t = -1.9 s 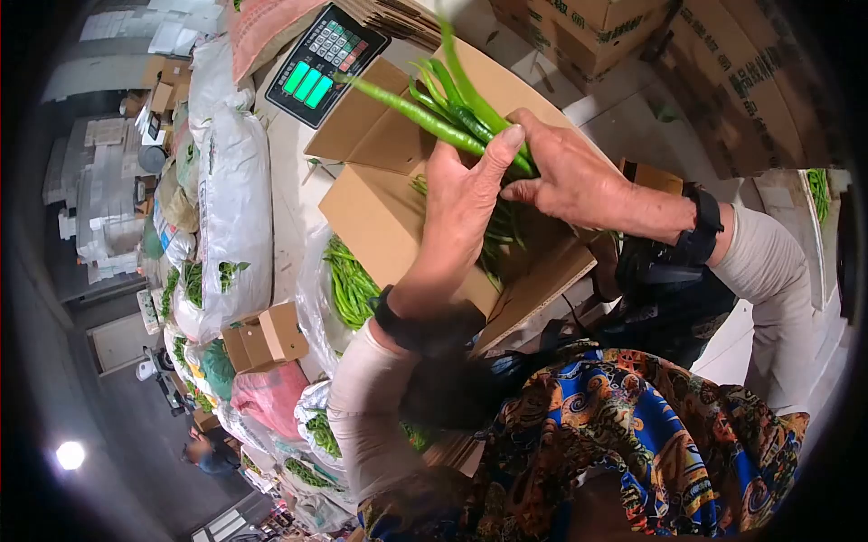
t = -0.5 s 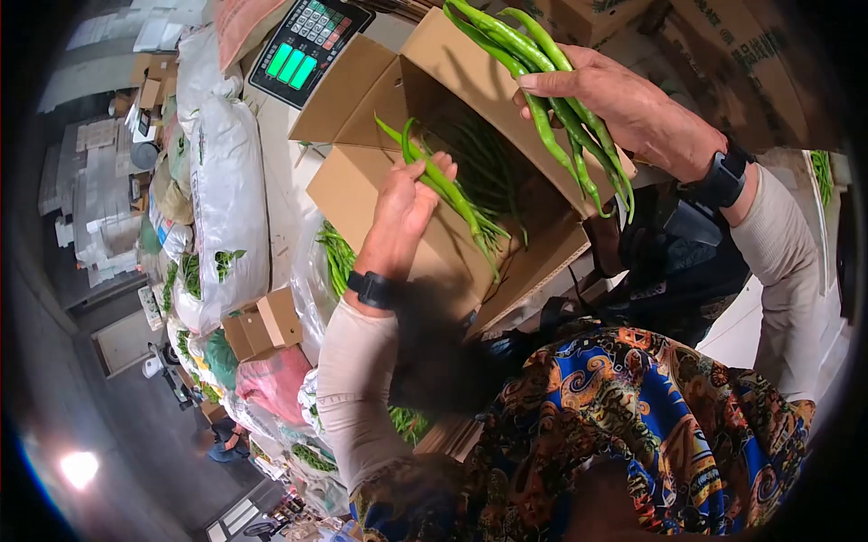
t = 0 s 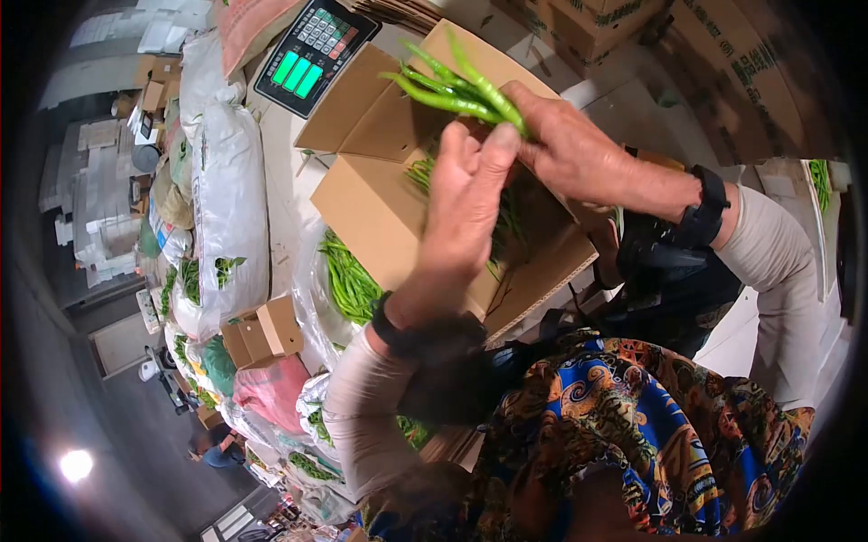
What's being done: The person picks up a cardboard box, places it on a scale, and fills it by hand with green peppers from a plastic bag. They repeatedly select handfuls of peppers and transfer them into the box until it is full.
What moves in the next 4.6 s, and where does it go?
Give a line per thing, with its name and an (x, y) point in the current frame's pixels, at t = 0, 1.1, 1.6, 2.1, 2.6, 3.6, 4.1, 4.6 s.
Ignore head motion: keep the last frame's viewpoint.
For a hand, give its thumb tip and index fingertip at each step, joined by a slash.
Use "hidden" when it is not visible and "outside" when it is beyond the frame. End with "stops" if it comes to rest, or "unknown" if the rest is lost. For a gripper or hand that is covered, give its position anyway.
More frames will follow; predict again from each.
bunch of green peppers: (477, 102) (454, 156) (451, 158) (453, 195) (458, 209) hidden hidden hidden
left hand: (498, 132)/(505, 116) (435, 136)/(449, 120) (448, 140)/(455, 121) (442, 170)/(441, 161) (457, 194)/(460, 177) (429, 221)/(449, 194) (381, 356)/(374, 347) (328, 317)/(333, 307)
right hand: (510, 136)/(508, 113) (480, 170)/(462, 147) (483, 181)/(473, 179) (515, 140)/(510, 125) (520, 155)/(514, 148) (506, 176)/(502, 156) (464, 205)/(477, 181) (446, 176)/(473, 143)

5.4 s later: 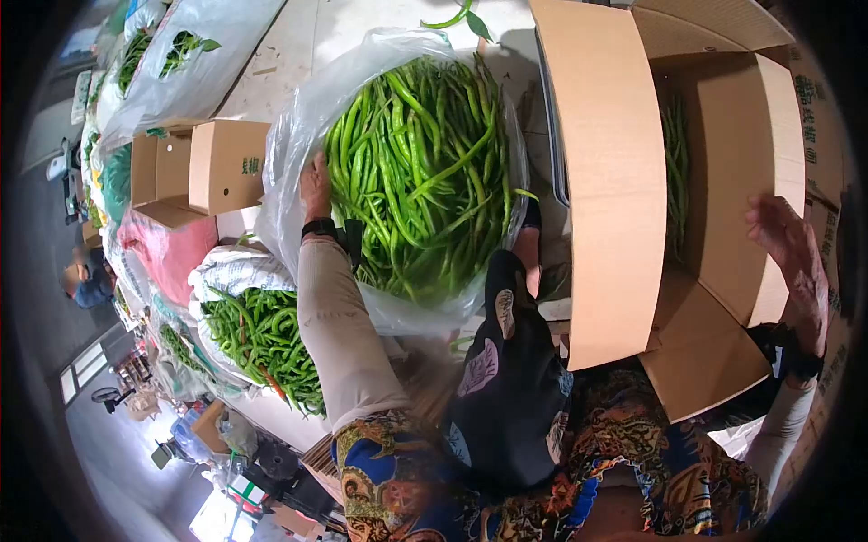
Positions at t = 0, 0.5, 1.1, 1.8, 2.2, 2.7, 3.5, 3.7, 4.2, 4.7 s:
bunch of green peppers: hidden hidden (338, 124) (393, 233) (343, 247) hidden (783, 319) (795, 297) (833, 279) hidden
left hand: (321, 154)/(311, 159) (334, 141)/(322, 154) (347, 158)/(336, 136) (374, 266)/(367, 223) (364, 345)/(351, 299) unknown
right hand: (798, 253)/(767, 201) (755, 238)/(751, 206) (757, 240)/(755, 201) (763, 286)/(762, 250) (773, 320)/(776, 282) (807, 343)/(830, 311) (790, 296)/(816, 295) (799, 284)/(821, 280) (817, 284)/(836, 269) (821, 306)/(828, 250)

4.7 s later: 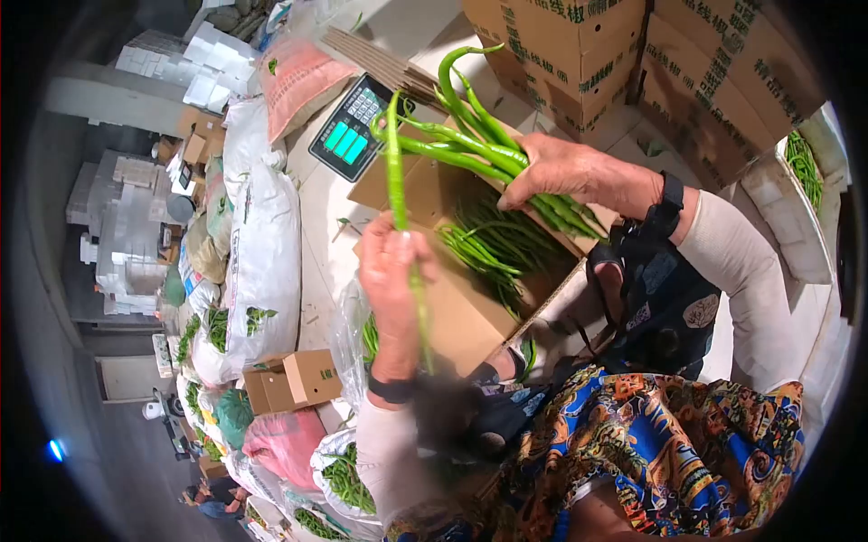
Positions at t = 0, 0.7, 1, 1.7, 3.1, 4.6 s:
bunch of green peppers: (495, 160) (456, 224) (435, 245) (389, 260) (433, 249) (447, 254)
curved green peppers: hidden hidden (455, 186) (486, 164) (576, 116) (804, 222)
left hand: (405, 235)/(402, 218) (483, 215)/(477, 199) (447, 230)/(445, 209) (397, 248)/(406, 237) (447, 240)/(456, 220) (435, 214)/(442, 192)
right hand: (505, 203)/(487, 175) (479, 280)/(448, 241) (468, 238)/(439, 242) (478, 207)/(465, 213) (553, 80)/(562, 93) (812, 227)/(812, 218)

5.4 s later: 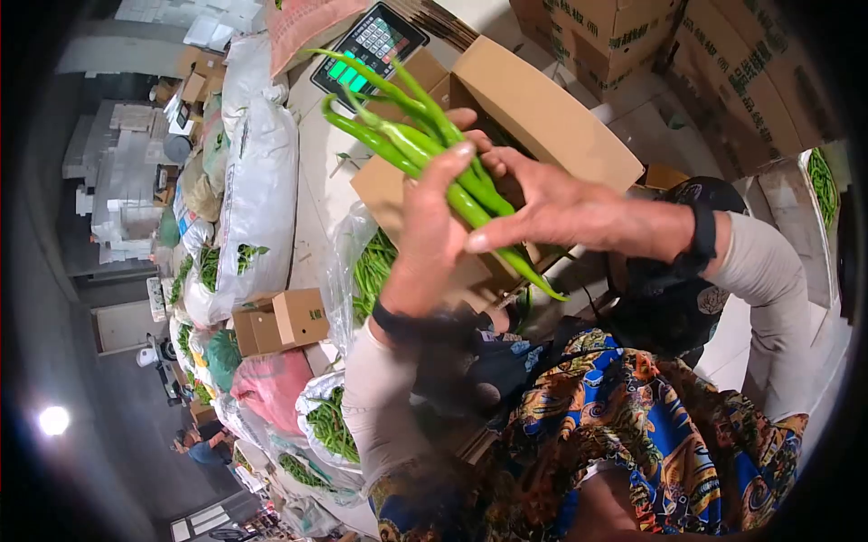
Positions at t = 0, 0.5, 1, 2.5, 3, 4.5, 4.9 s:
bunch of green peppers: (441, 163) (494, 149) (528, 152) (496, 137) (535, 120) (466, 154) (437, 177)
left hand: (465, 146)/(465, 118) (488, 141)/(499, 139) (441, 149)/(450, 132) (477, 144)/(478, 133) (451, 153)/(451, 123) (451, 134)/(458, 115) (418, 149)/(420, 144)
right hand: (480, 235)/(488, 167) (504, 202)/(493, 189) (542, 146)/(531, 148) (511, 142)/(498, 138) (534, 98)/(516, 101) (510, 152)/(505, 163) (515, 162)/(511, 163)

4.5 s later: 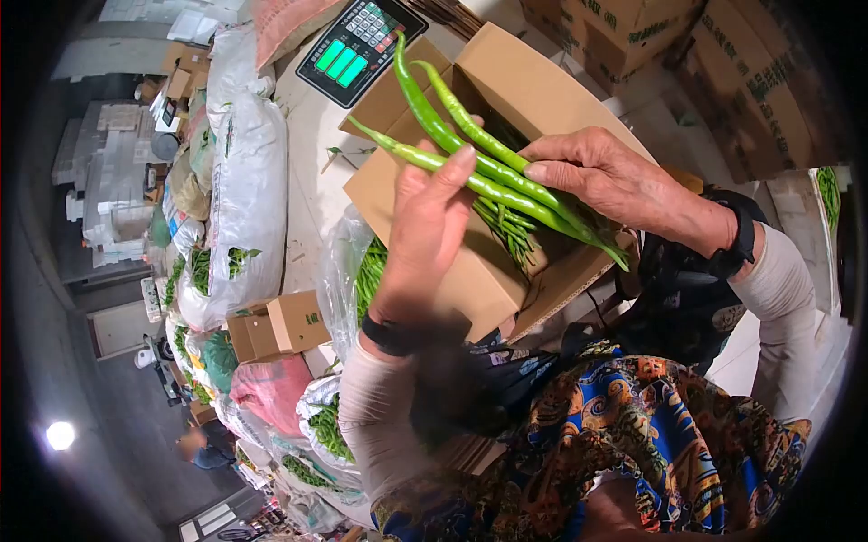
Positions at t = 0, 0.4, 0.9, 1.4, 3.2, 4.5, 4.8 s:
bunch of green peppers: (481, 169) (443, 188) (475, 200) (489, 197) hidden hidden hidden
bunch of green peppers: hidden hidden hidden hidden hidden (378, 296) (353, 310)
left hand: (466, 147)/(471, 121) (421, 157)/(423, 150) (468, 176)/(461, 173) (458, 187)/(448, 160) (334, 310)/(333, 305) (386, 309)/(371, 298) (368, 336)/(354, 311)
right hand: (534, 169)/(525, 178) (539, 181)/(530, 177) (548, 201)/(540, 189) (569, 179)/(558, 160) (568, 153)/(556, 156) (504, 296)/(480, 275) (509, 323)/(484, 296)

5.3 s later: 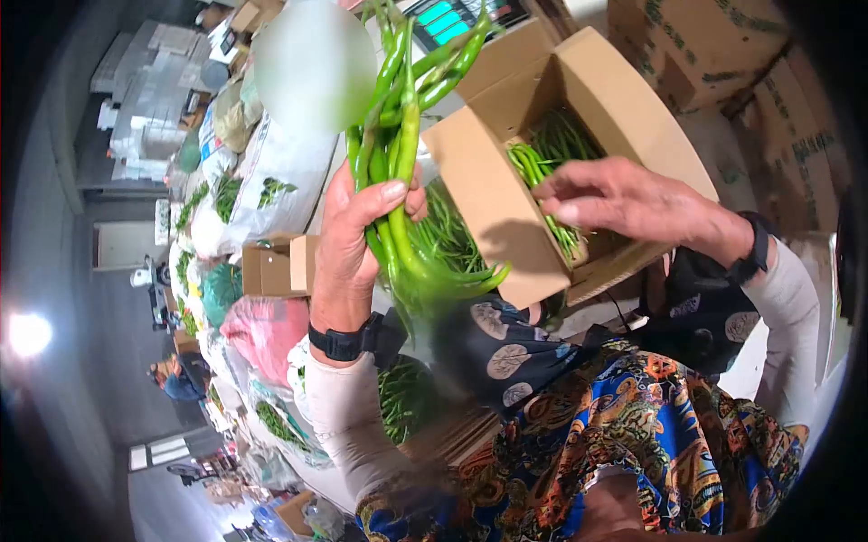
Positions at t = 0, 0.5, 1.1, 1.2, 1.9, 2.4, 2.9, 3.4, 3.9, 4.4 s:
bunch of green peppers: (393, 163) (597, 105) (595, 119) (592, 116) (502, 115) (594, 120) (601, 127) (597, 129) (595, 135) (657, 123)
left hand: (399, 188)/(403, 150) (603, 134)/(601, 110) (616, 153)/(601, 109) (605, 152)/(588, 106) (506, 134)/(508, 105) (606, 152)/(580, 102) (593, 133)/(586, 114) (608, 146)/(580, 119) (568, 122)/(567, 114) (549, 134)/(550, 122)
right hand: (564, 214)/(547, 203) (665, 83)/(615, 68) (646, 82)/(627, 90) (647, 78)/(628, 85) (631, 128)/(631, 123) (590, 119)/(560, 139) (604, 114)/(582, 122) (602, 121)/(581, 115) (608, 124)/(588, 114) (668, 79)/(647, 69)

